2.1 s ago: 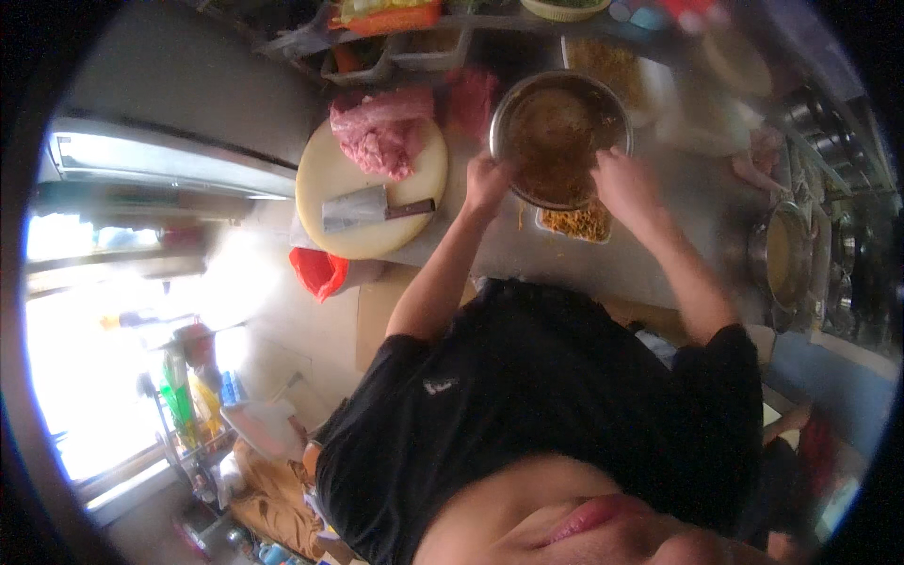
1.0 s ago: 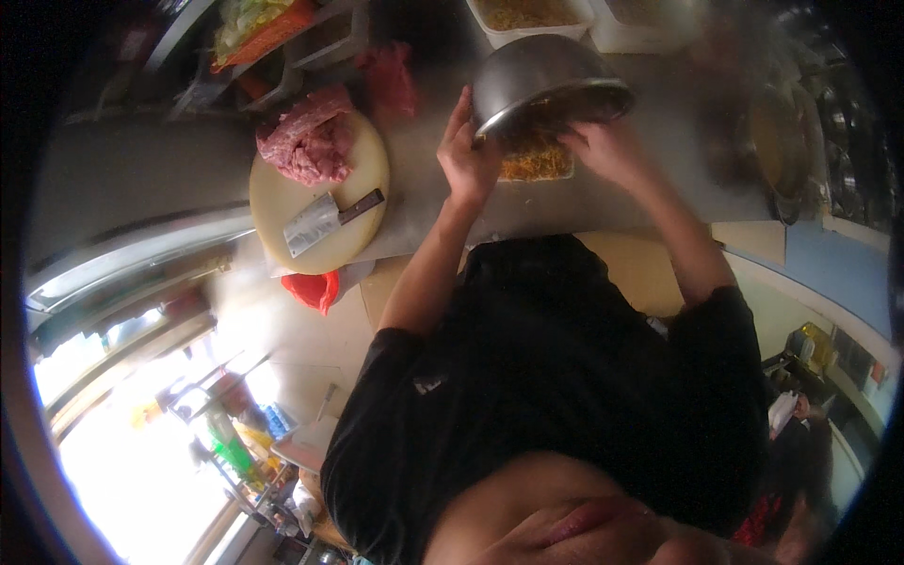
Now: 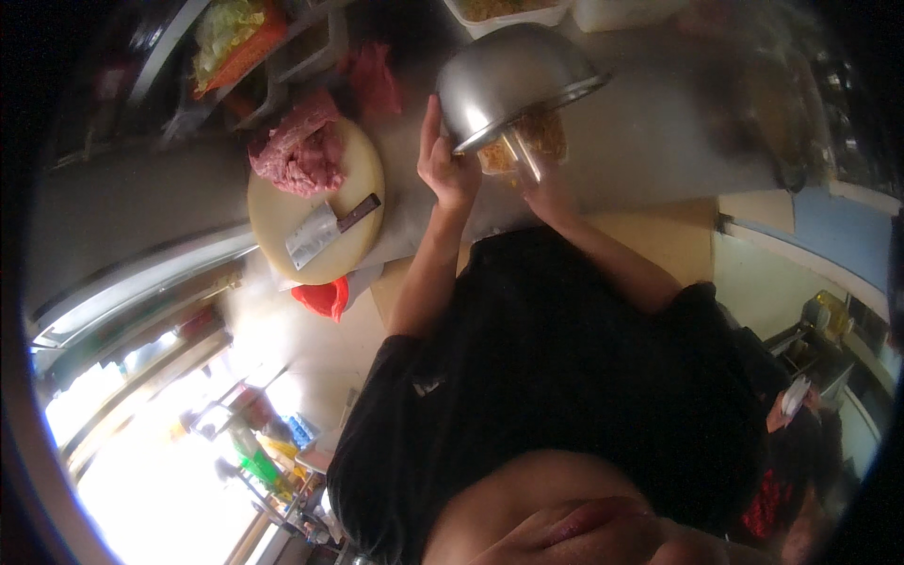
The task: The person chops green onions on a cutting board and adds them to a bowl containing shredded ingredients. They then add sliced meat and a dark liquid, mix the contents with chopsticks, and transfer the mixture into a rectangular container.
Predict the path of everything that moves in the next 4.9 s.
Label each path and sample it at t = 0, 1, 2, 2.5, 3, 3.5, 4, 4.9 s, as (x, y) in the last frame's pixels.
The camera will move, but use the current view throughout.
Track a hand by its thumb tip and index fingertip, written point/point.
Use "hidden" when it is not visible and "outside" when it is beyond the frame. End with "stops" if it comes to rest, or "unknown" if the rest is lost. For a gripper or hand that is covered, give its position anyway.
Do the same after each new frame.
stainless steel mixing bowl: (518, 85) (516, 72) (522, 75) (513, 71) (517, 67) (520, 64) (465, 66) (436, 87)
pair of chopsticks: (521, 153) hidden hidden (549, 117) (541, 114) (557, 120) (552, 128) (538, 141)
left hand: (460, 128)/(455, 136) (460, 128)/(452, 95) (477, 125)/(463, 95) (457, 125)/(453, 127) (461, 118)/(454, 121) (455, 117)/(447, 105) (418, 124)/(402, 100) (402, 145)/(391, 129)
right hand: (515, 167)/(520, 150) (568, 113)/(564, 98) (573, 122)/(576, 102) (563, 139)/(561, 121) (555, 135)/(554, 119) (578, 143)/(577, 126) (576, 147)/(571, 147) (557, 153)/(555, 164)

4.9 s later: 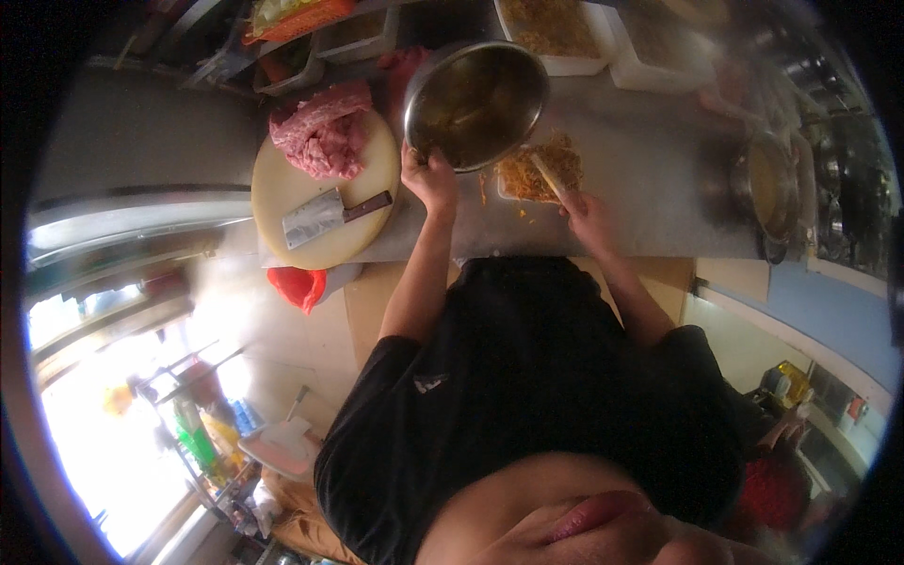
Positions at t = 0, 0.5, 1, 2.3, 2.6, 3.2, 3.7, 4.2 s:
stainless steel mixing bowl: (476, 105) (443, 103) (432, 114) (412, 116) (411, 116) (405, 113) (412, 129) (392, 165)
pair of chopsticks: (552, 178) (554, 172) (530, 155) (541, 158) (495, 177) (538, 175) (611, 146) (573, 147)
left hand: (429, 151)/(423, 133) (413, 156)/(413, 148) (403, 165)/(406, 160) (391, 173)/(388, 161) (387, 173)/(386, 164) (386, 171)/(387, 164) (388, 187)/(384, 183) (379, 224)/(364, 212)
right hand: (567, 192)/(563, 203) (569, 195)/(574, 197) (544, 165)/(557, 155) (556, 158)/(572, 166) (511, 189)/(527, 194) (557, 195)/(562, 187) (631, 160)/(637, 150) (602, 153)/(599, 142)

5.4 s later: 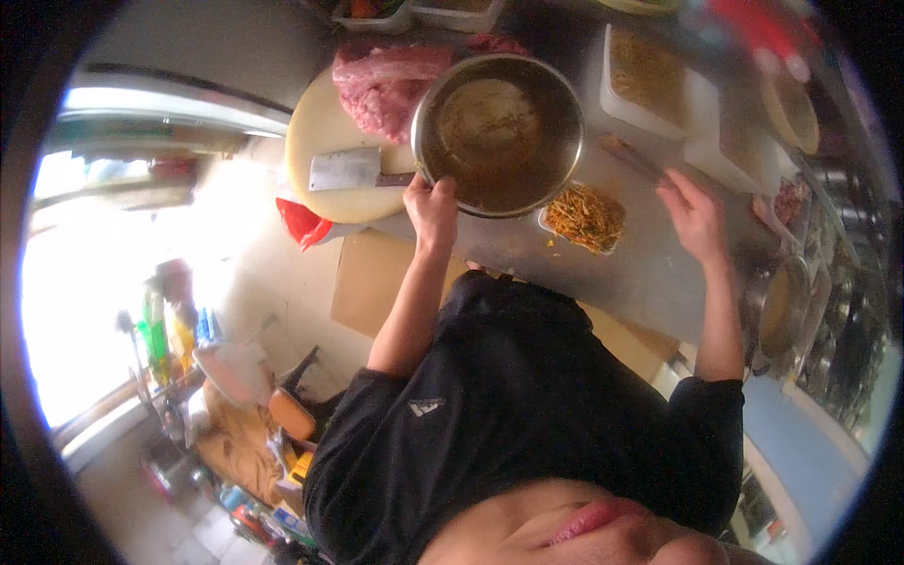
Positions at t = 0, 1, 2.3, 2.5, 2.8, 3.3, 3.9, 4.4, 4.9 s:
stainless steel mixing bowl: (497, 136) (630, 175) (604, 156) (582, 133) (648, 219) (872, 301) hidden hidden hidden
pair of chopsticks: (636, 158) (655, 227) (549, 213) (573, 192) (647, 200) hidden hidden hidden hidden
left hand: (447, 178)/(450, 173) (555, 165)/(553, 165) (529, 156)/(537, 142) (512, 138)/(517, 115) (592, 192)/(600, 185) (862, 242)/(858, 238) unknown
right hand: (657, 192)/(661, 172) (631, 240)/(644, 229) (544, 211)/(565, 211) (558, 228)/(577, 221) (645, 244)/(652, 239) (847, 368)/(850, 358) (721, 393)/(718, 390) (731, 341)/(729, 335) (626, 276)/(627, 267)

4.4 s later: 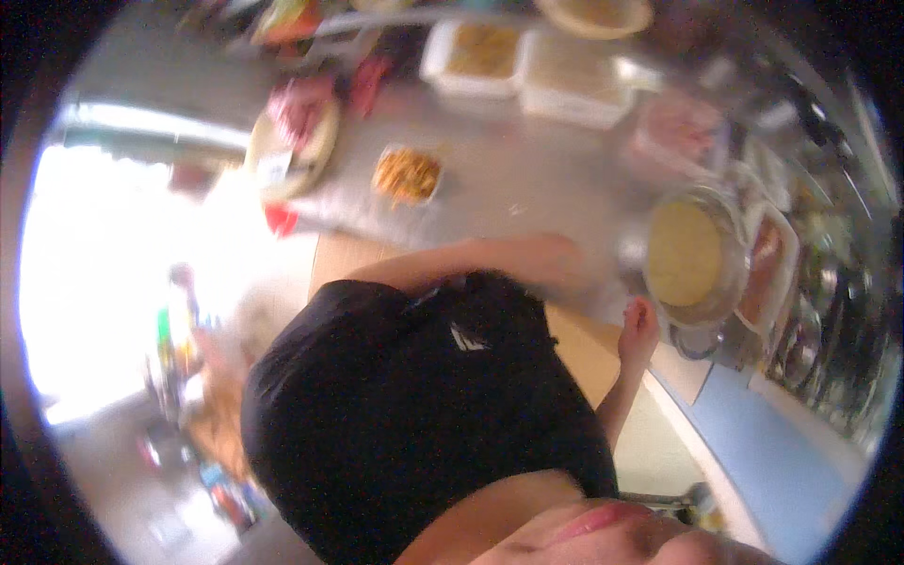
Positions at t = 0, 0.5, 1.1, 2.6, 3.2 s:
left hand: (572, 265)/(580, 261) (265, 180)/(276, 180) outside outside (323, 101)/(333, 105)
right hand: (630, 304)/(633, 300) (475, 230)/(482, 224) (423, 265)/(430, 274) unknown

